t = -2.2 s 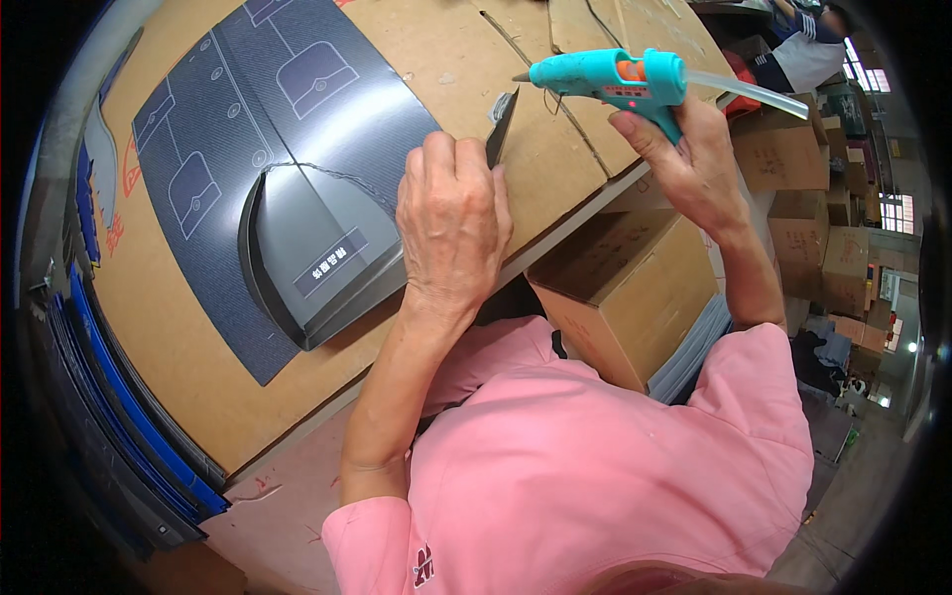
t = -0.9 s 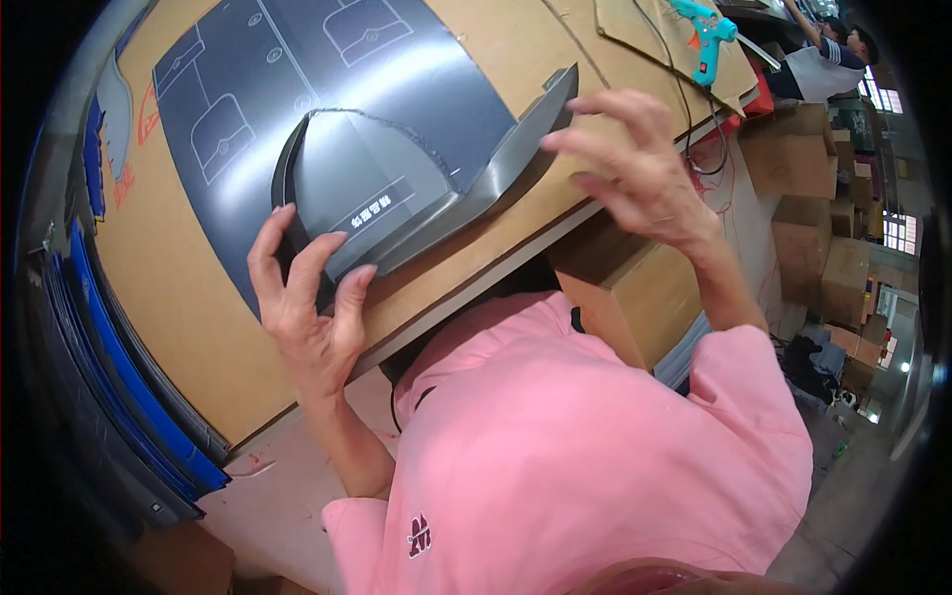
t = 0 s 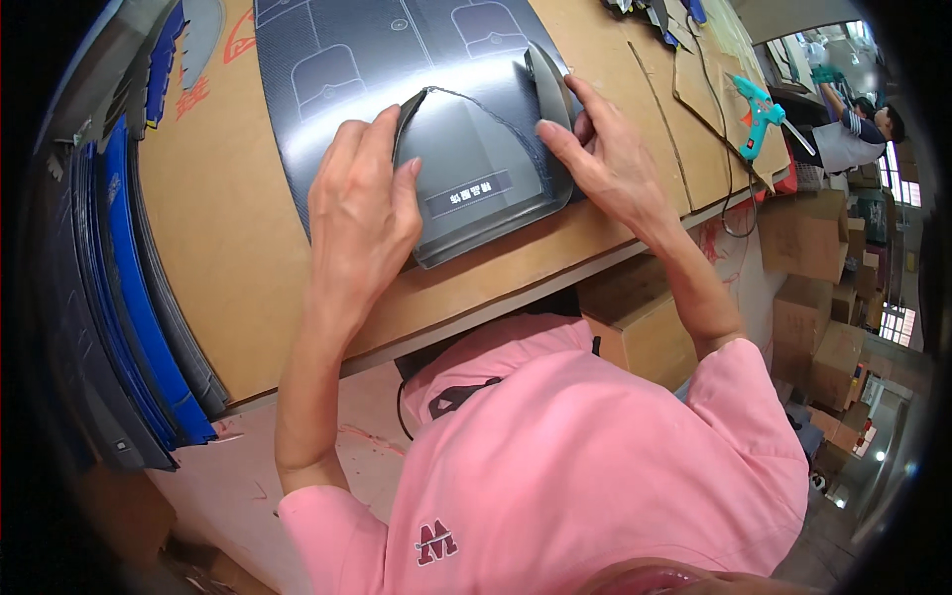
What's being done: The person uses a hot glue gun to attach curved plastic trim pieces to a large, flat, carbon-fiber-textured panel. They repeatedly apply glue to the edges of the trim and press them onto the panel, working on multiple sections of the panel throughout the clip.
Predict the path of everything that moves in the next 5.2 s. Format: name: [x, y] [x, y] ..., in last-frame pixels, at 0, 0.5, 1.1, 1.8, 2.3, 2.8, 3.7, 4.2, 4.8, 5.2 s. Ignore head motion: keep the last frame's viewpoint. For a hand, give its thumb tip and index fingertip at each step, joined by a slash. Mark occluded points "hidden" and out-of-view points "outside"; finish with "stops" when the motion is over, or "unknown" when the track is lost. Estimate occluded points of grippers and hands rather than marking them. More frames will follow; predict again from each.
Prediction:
dark gray curved trim strip: [494, 234] [491, 239] [494, 239] [495, 242] [486, 237] [493, 237] [496, 249] [491, 261] [462, 225] [458, 223]
left hand: [403, 164]/[394, 116] [398, 147]/[398, 110] [401, 153]/[404, 113] [403, 149]/[416, 106] [396, 132]/[423, 81] [402, 125]/[430, 81] [400, 132]/[427, 91] [401, 144]/[425, 102] [395, 132]/[413, 86] [386, 115]/[380, 84]
right hand: [554, 130]/[566, 89] [526, 124]/[506, 84] [514, 127]/[490, 95] [472, 106]/[474, 98] [511, 123]/[499, 79] [544, 161]/[521, 99] [491, 113]/[464, 88] [485, 121]/[468, 103] [459, 106]/[434, 89] [468, 103]/[431, 90]

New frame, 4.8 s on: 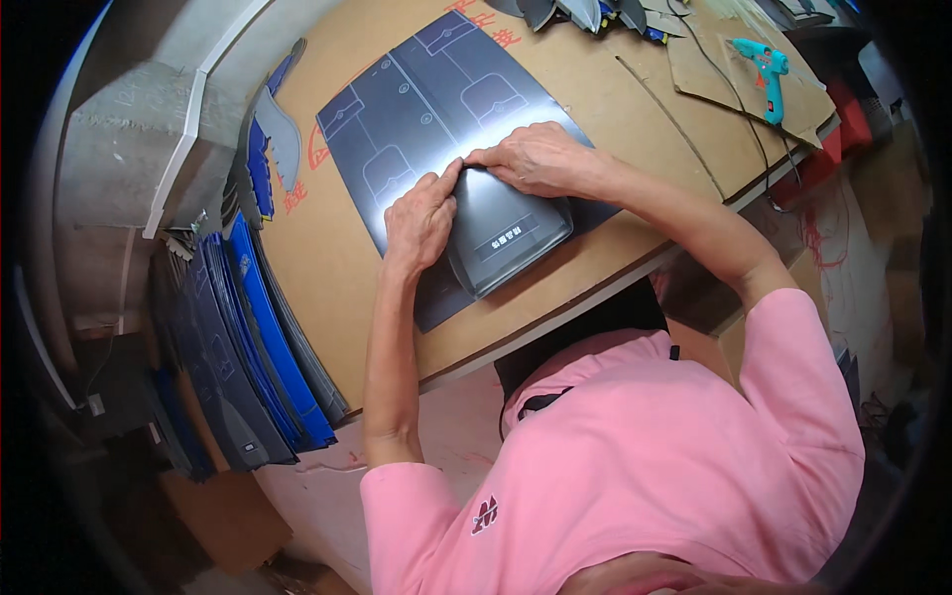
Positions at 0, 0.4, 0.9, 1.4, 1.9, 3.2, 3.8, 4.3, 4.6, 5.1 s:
dark jacket-print panel: [451, 152] [451, 152] [451, 152] [458, 161] [511, 202] [833, 448] [823, 430] hidden hidden hidden
dark gray curved trim strip: [522, 263] [518, 262] [526, 277] [516, 258] [508, 296] [869, 385] hidden hidden hidden hidden
dark jacket-print panel: hidden hidden hidden hidden hidden hidden hidden [229, 386] [263, 377] [398, 224]
left hand: [450, 202]/[455, 162] [437, 192]/[431, 167] [447, 195]/[451, 175] [351, 209]/[350, 206] [362, 260]/[346, 241] [433, 186]/[447, 186] [409, 223]/[410, 209] [310, 401]/[259, 408] [363, 374]/[344, 350] [574, 241]/[552, 209]
right hand: [491, 170]/[471, 161] [496, 166]/[468, 163] [497, 172]/[476, 167] [536, 93]/[532, 67] [561, 133]/[579, 130] [843, 407]/[835, 415] [832, 396]/[832, 384] [868, 170]/[864, 185] [782, 119]/[767, 137] [655, 210]/[640, 192]

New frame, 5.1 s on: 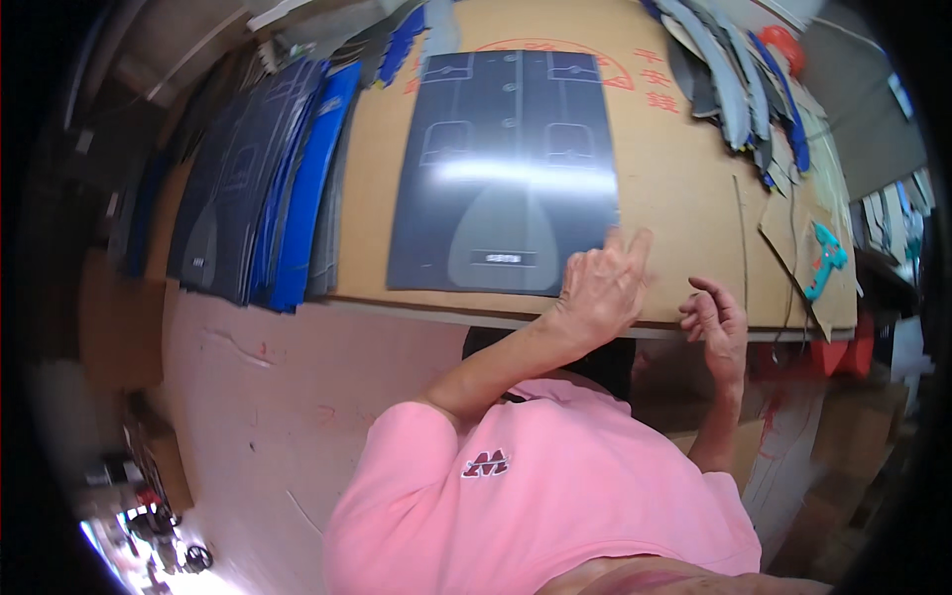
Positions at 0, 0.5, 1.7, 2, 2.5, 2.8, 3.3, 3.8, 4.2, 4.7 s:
dark jacket-print panel: [509, 167] [507, 171] [507, 171] [507, 171] [507, 171] [507, 171] [589, 216] [656, 260] hidden hidden
few dark jacket-print panels: [238, 178] [238, 178] [216, 175] [306, 140] [506, 171] [518, 153] [551, 158] [552, 144] [559, 189] [567, 153]
left hand: [633, 276]/[632, 242] [280, 251]/[245, 236] [217, 252]/[211, 223] [326, 212]/[326, 174] [590, 290]/[568, 237] [385, 141]/[351, 146] [427, 134]/[402, 155] [444, 112]/[419, 141] [460, 120]/[438, 144] [477, 83]/[461, 49]
right hand: [699, 295]/[692, 277] [654, 262]/[650, 242] [664, 252]/[653, 243] [587, 218]/[627, 188] [602, 205]/[621, 205] [587, 200]/[612, 202] [635, 207]/[659, 180] [642, 189]/[654, 174] [672, 211]/[667, 187] [684, 179]/[680, 167]

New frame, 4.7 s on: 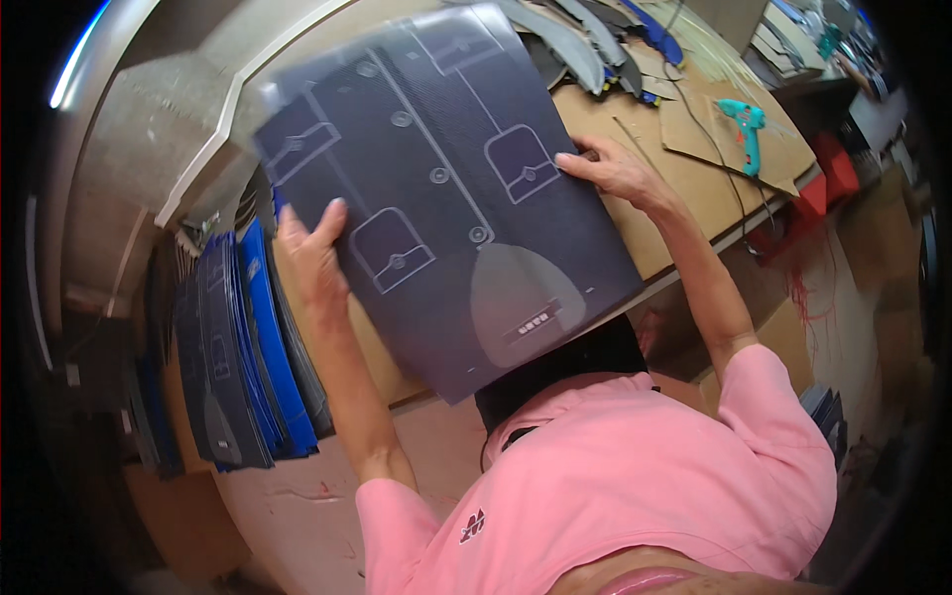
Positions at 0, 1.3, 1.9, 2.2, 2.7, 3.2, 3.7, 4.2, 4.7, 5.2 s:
turquoise hot glue gun: [747, 126] [747, 126] [747, 126] [747, 126] [747, 126] [747, 126] [747, 126] [747, 126] [759, 114] [540, 277]
light gray curved trim strip: hidden [589, 25] [589, 25] [589, 25] outside [609, 7] [609, 7] hidden hidden hidden
dark gray curved trim strip: hidden hidden hidden [584, 5] [584, 5] [581, 22] [588, 57] [604, 158] stops
left hand: [338, 199]/[313, 175] [399, 263]/[385, 243] [447, 323]/[406, 276] [458, 320]/[408, 284] unknown
right hand: [561, 158]/[558, 146] [610, 162]/[607, 156] [614, 29]/[633, 7] [613, 27]/[628, 12] [597, 10]/[622, 10] [576, 30]/[586, 24] [570, 40]/[578, 41] [741, 170]/[762, 178] [748, 128]/[756, 132] [572, 328]/[578, 294]

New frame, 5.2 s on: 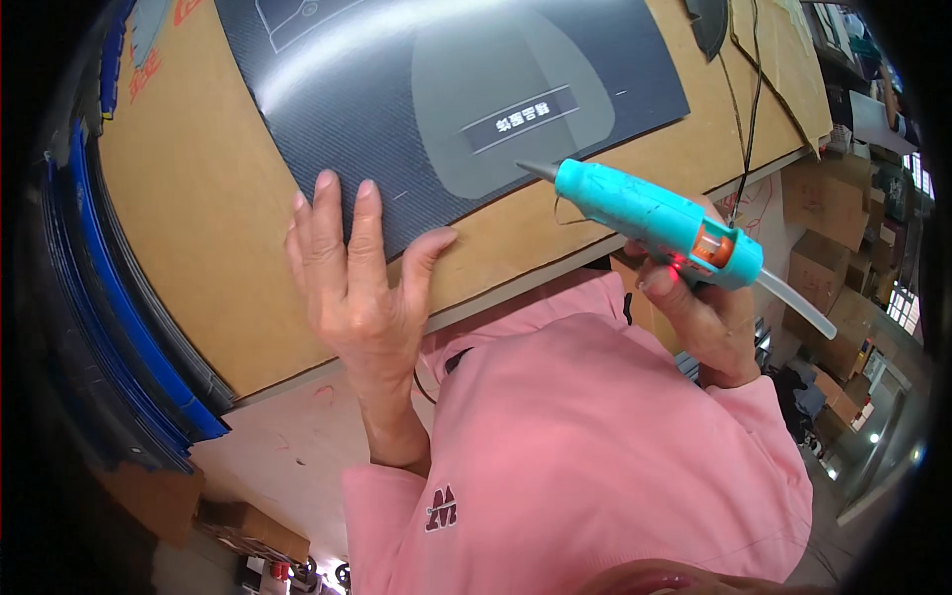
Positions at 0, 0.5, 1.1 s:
turquoise hot glue gun: [659, 225] [585, 254] [592, 258]
right hand: [633, 282]/[640, 220] [590, 313]/[604, 252] [582, 312]/[604, 249]

